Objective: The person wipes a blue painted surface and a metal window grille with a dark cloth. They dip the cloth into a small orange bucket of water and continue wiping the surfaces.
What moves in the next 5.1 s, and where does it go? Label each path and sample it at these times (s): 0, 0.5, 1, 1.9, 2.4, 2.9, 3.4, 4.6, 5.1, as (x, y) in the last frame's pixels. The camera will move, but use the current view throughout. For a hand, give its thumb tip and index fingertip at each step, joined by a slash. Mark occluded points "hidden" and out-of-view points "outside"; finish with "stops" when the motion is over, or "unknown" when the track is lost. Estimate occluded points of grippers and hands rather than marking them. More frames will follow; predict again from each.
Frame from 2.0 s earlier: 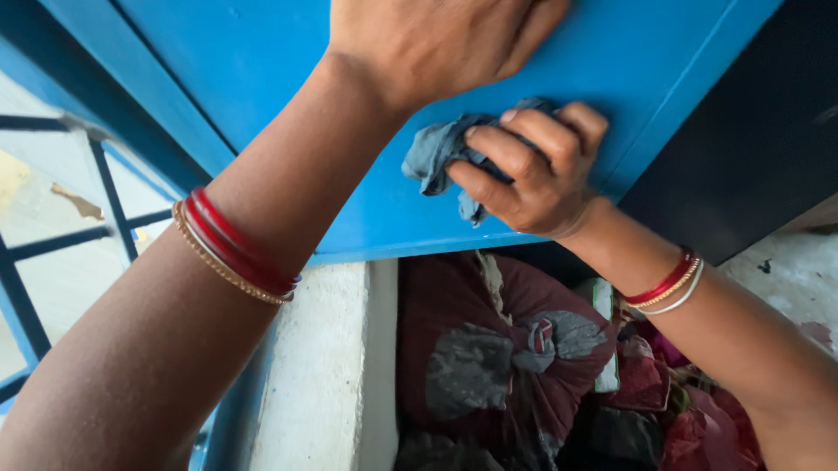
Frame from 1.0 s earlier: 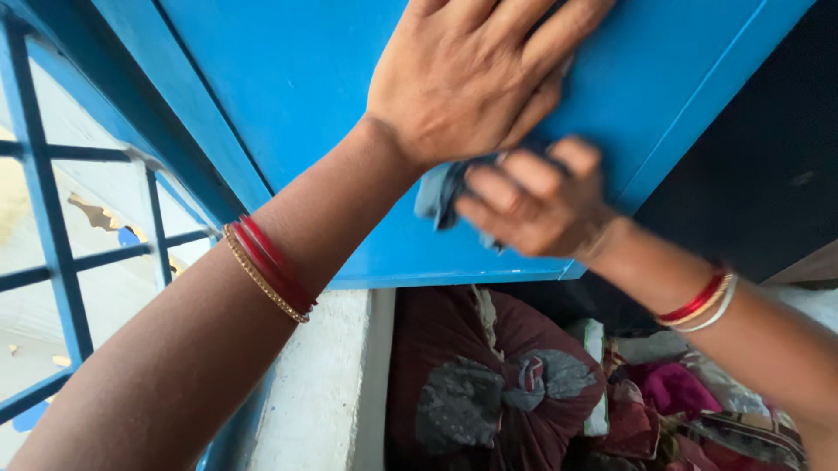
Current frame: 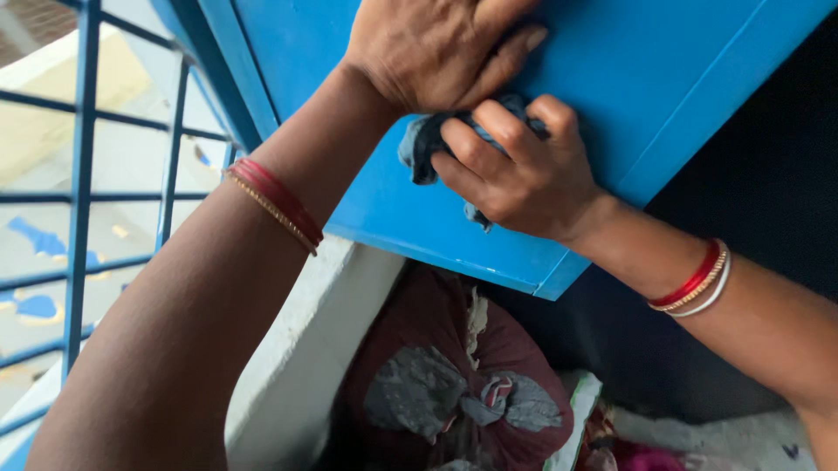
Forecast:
dark blue-grey cloth: (452, 147) (459, 140) (463, 142) (572, 117) (526, 233) (455, 173) (419, 238) (447, 251) (413, 233)
right hand: (451, 159)/(449, 152) (453, 156)/(450, 149) (452, 164)/(448, 148) (574, 116)/(567, 109) (524, 253)/(512, 245) (438, 183)/(436, 176) (405, 261)/(405, 248) (434, 272)/(438, 263) (390, 248)/(393, 242)

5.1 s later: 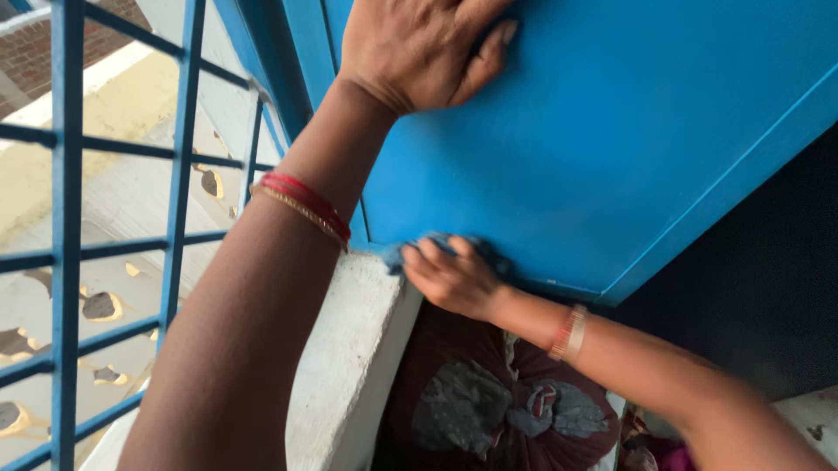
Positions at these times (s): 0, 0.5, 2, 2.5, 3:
dark blue-grey cloth: (435, 253) (529, 262) hidden (713, 55) outside
right hand: (414, 270)/(416, 263) (520, 277)/(521, 277) unknown

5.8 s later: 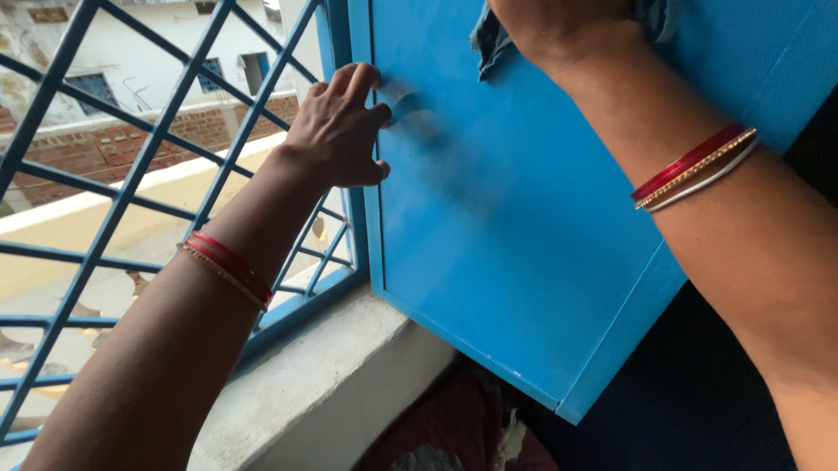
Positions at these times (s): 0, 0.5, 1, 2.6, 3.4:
dark blue-grey cloth: hidden hidden (492, 66) (541, 126) (512, 59)
left hand: (381, 170)/(382, 122) (374, 178)/(377, 128) (373, 174)/(384, 123) (382, 169)/(403, 141) (399, 120)/(400, 104)

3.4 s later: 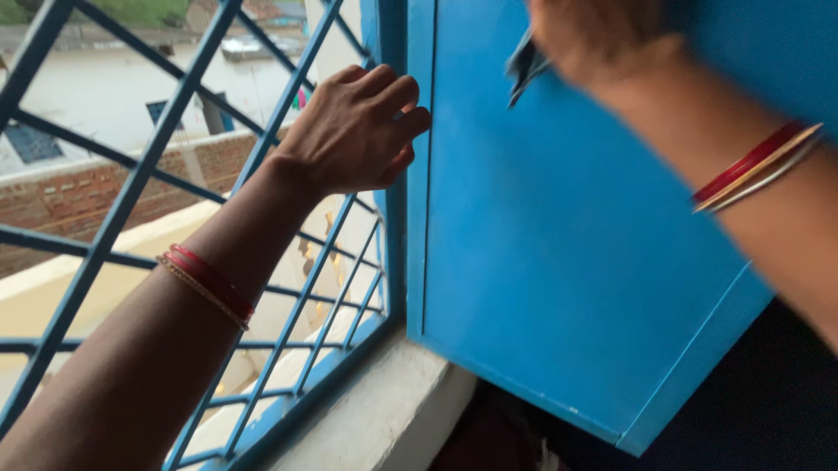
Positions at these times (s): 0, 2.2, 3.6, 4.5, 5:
dark blue-grey cloth: (529, 60) hidden outside outside outside
left hand: (412, 138)/(412, 120) outside outside outside outside

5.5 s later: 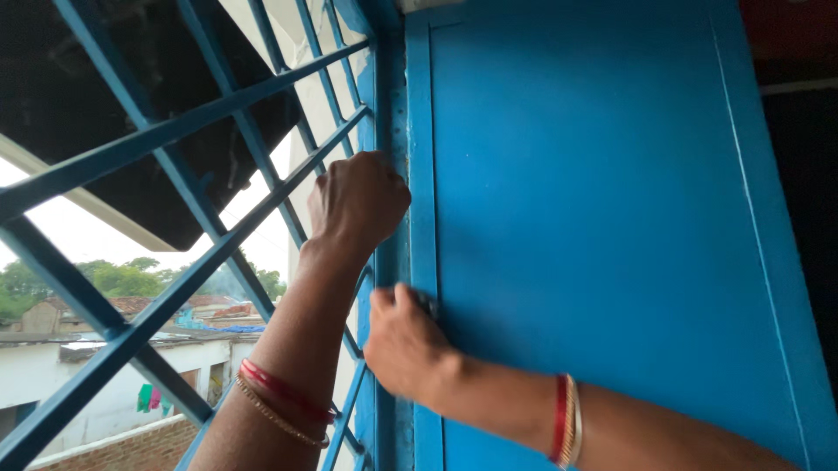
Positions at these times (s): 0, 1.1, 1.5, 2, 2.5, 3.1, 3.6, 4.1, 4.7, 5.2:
dark blue-grey cloth: (424, 306) (380, 190) (345, 111) (422, 57) (376, 131) (356, 188) (374, 122) (377, 164) (372, 216) (382, 187)
left hand: (386, 187)/(391, 187) (369, 147)/(352, 149) (383, 122)/(326, 105) (401, 87)/(410, 53) (375, 111)/(381, 69) (377, 159)/(376, 132) (381, 194)/(375, 148) (384, 230)/(385, 183) (384, 268)/(392, 225) (387, 227)/(391, 208)
right hand: (384, 348)/(398, 338) (421, 121)/(414, 120) (434, 130)/(437, 118) (448, 141)/(440, 128) (448, 152)/(439, 148) (450, 165)/(438, 165) (470, 166)/(446, 171) (467, 206)/(451, 209) (470, 213)/(455, 217) (468, 216)/(454, 224)

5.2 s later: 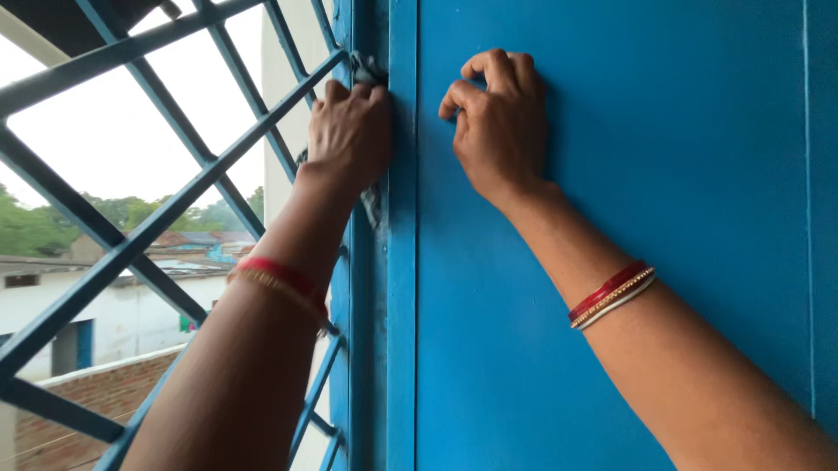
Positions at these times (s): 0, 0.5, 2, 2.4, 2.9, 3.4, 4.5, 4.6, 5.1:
dark blue-grey cloth: (367, 76) (366, 190) (306, 244) (374, 272) (395, 257) (433, 270) (400, 292) (401, 305) (403, 397)
left hand: (375, 124)/(379, 102) (373, 232)/(376, 200) (363, 267)/(368, 221) (373, 306)/(375, 290) (387, 218)/(351, 206) (396, 207)/(403, 234) (417, 186)/(406, 219) (419, 189)/(406, 202) (424, 219)/(408, 189)
right hand: (463, 104)/(447, 113) (467, 104)/(451, 114) (464, 164)/(453, 172) (478, 181)/(458, 179) (445, 247)/(451, 229) (435, 255)/(452, 193) (386, 340)/(385, 315) (387, 357)/(387, 337) (387, 440)/(388, 413)

